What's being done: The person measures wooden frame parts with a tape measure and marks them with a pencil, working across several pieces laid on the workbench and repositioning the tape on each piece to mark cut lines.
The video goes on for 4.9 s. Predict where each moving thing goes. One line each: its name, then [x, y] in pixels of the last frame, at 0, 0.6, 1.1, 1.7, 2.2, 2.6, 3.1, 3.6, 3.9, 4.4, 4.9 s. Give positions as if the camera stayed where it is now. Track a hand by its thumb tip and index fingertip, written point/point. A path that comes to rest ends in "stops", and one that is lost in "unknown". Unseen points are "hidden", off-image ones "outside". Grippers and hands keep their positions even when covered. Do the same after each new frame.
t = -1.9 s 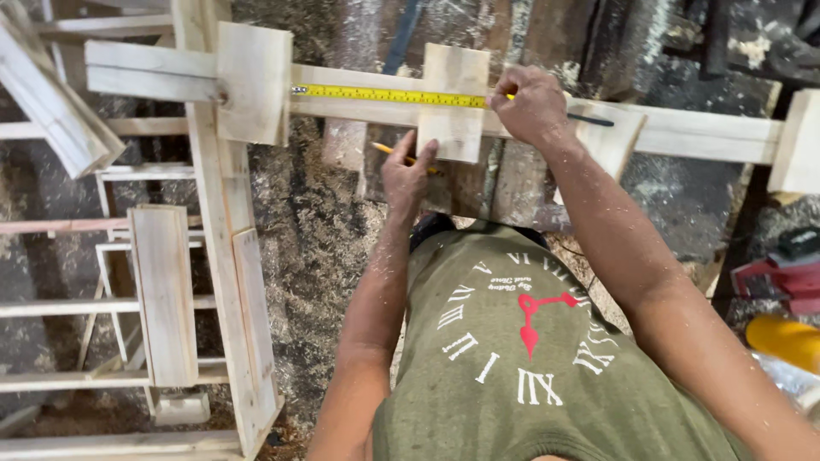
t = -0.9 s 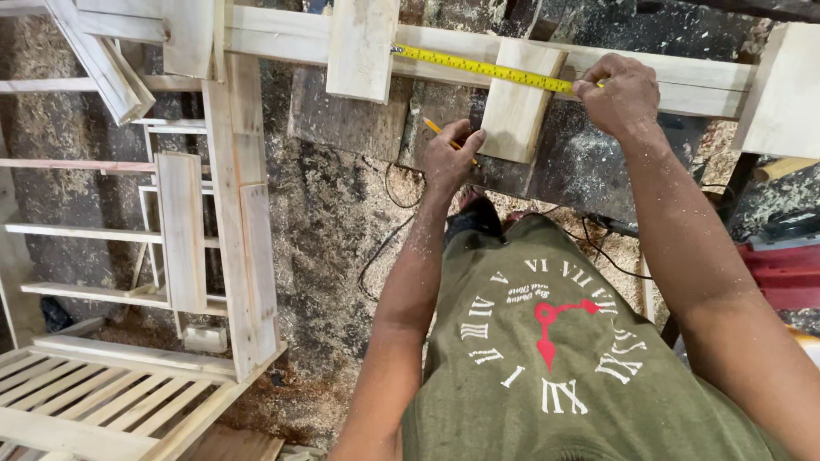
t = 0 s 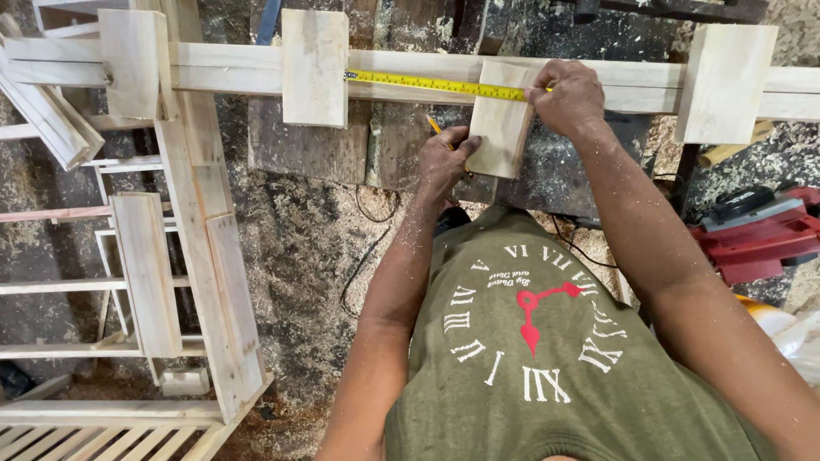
yellow tape measure: [451, 86] [450, 86] [451, 87] [452, 94] [666, 93] outside [780, 122] [780, 122] [771, 122] [777, 120] [696, 120]
yellow pencil: [447, 142] [447, 142] [451, 146] [444, 142] [387, 160] [503, 146] [582, 143] [600, 147] [585, 149] [589, 147] [557, 153]
left hand: [478, 138]/[472, 128] [480, 139]/[471, 129] [480, 138]/[473, 130] [481, 147]/[470, 134] [419, 150]/[410, 141] [537, 138]/[519, 128] [618, 144]/[587, 136] [629, 140]/[611, 145] [614, 138]/[600, 142] [620, 137]/[600, 141] [590, 146]/[575, 144]
right hand: [525, 91]/[539, 91] [526, 91]/[539, 91] [527, 91]/[540, 90] [531, 93]/[539, 91] [781, 118]/[796, 113] outside outside outside outside outside [789, 122]/[800, 116]

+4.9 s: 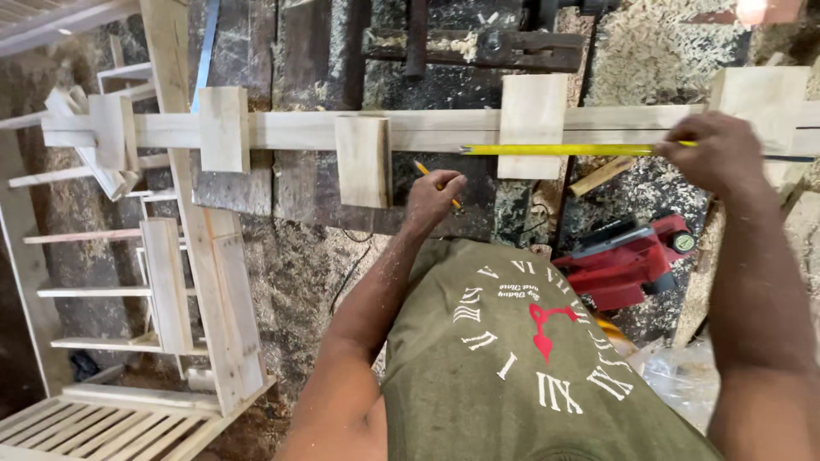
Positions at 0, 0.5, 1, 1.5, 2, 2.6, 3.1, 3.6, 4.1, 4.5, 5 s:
yellow tape measure: [574, 150] [499, 144] [495, 145] [495, 143] [500, 137] [496, 143] stops
yellow pencil: [438, 184] [350, 202] [333, 204] [337, 192] [344, 169] stops
left hand: [464, 178]/[460, 175] [368, 187]/[362, 182] [355, 186]/[344, 182] [360, 177]/[351, 172] [364, 147]/[361, 148] [357, 148]/[360, 150] stops
right hand: [655, 150]/[670, 143] [577, 142]/[586, 140] [569, 145]/[581, 143] [568, 142]/[579, 140] [569, 137]/[584, 128] [569, 142]/[581, 141] stops

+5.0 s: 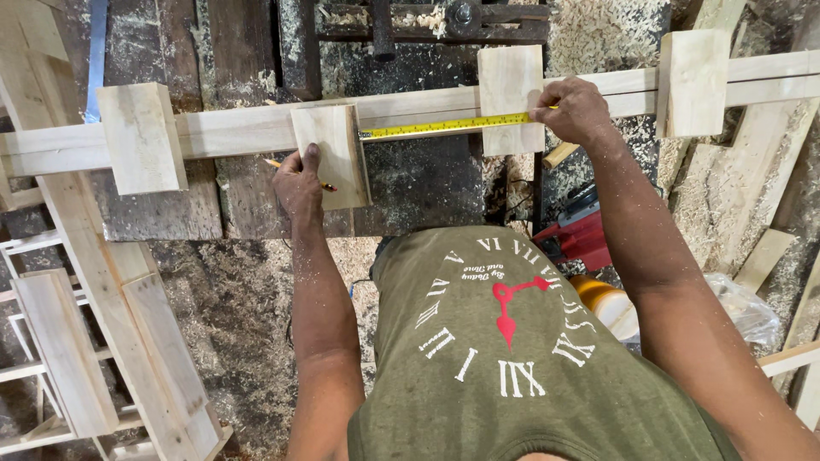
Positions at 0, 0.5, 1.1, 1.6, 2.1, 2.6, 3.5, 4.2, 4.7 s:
yellow tape measure: [457, 124] [457, 124] [457, 124] [455, 123] [460, 121] [635, 106] [598, 112] [610, 109] hidden
yellow pencil: [300, 175] [300, 175] [300, 175] [297, 175] [296, 176] [309, 189] [435, 166] [438, 163] [396, 174]
left hand: [314, 145]/[316, 149] [315, 146]/[316, 151] [313, 145]/[315, 151] [311, 145]/[313, 150] [313, 144]/[307, 147] [333, 165]/[320, 164] [466, 155]/[448, 154] [467, 149]/[451, 146] [421, 165]/[413, 157]
right hand: [530, 116]/[541, 113] [530, 117]/[540, 115] [528, 117]/[540, 115] [528, 117]/[539, 116] [541, 110]/[547, 110] [713, 113]/[729, 112] [674, 103]/[680, 95] [680, 99]/[692, 91] unknown

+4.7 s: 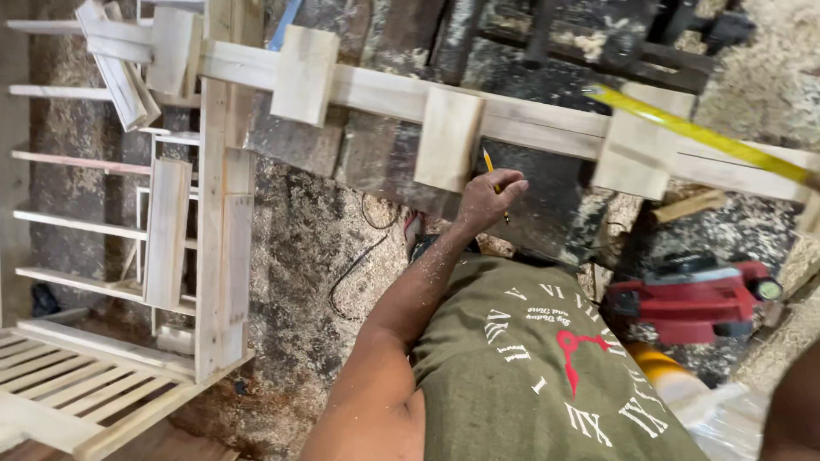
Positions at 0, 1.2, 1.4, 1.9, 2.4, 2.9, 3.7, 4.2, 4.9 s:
yellow pencil: [496, 183] [263, 145] [277, 135] [286, 128] stops
left hand: [523, 183]/[517, 173] [279, 128]/[284, 131] [287, 114]/[296, 120] [297, 102]/[305, 107] stops

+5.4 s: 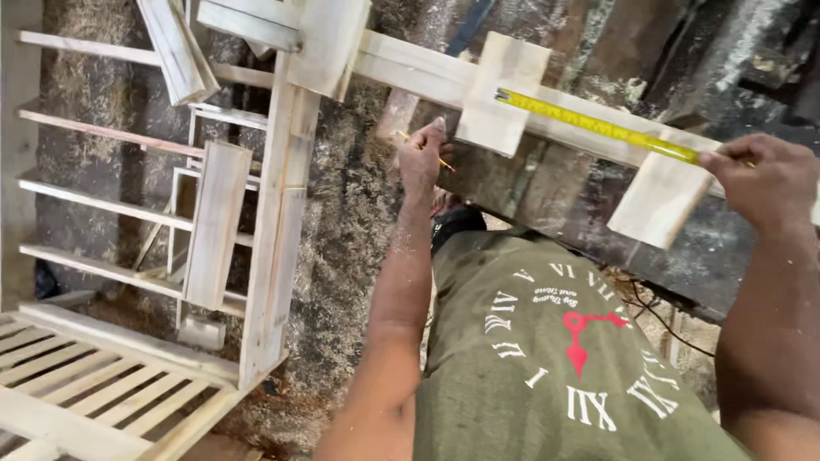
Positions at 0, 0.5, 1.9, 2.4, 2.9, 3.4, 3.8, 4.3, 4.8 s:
yellow tape measure: [612, 131] [474, 86] [462, 96] stops
yellow pencil: [427, 152] [338, 154] [340, 131] stops
left hand: [438, 121]/[442, 124] [335, 119]/[347, 128] [334, 97]/[333, 94] [336, 98]/[335, 93] stops
right hand: [701, 159]/[719, 157] [550, 97]/[560, 99] [537, 112]/[549, 114] stops

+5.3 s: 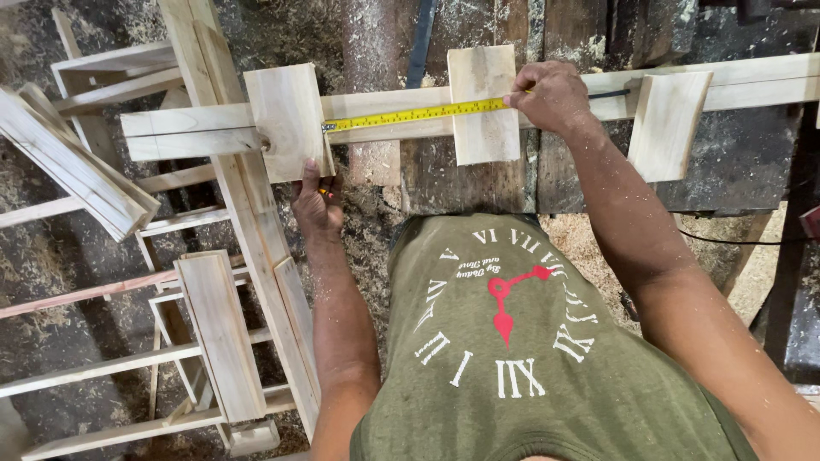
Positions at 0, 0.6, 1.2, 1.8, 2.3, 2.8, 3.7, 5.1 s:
yellow tape measure: [427, 113] [426, 114] [427, 113] [578, 105] [765, 119] [699, 109] [708, 115] [761, 109]
yellow pencil: [322, 191] [322, 191] [323, 192] [286, 254] [498, 189] [548, 175] [559, 158] [560, 164]
left hand: [310, 165]/[304, 159] [313, 165]/[306, 160] [311, 165]/[308, 162] [265, 227]/[283, 238] [503, 172]/[508, 173] [573, 150]/[547, 153] [581, 131]/[557, 135] [577, 139]/[565, 145]
right hand: [506, 101]/[517, 102] [507, 103]/[519, 102] [507, 102]/[517, 101] [685, 126]/[694, 125] outside [781, 102]/[791, 96] [799, 105]/[809, 100] outside

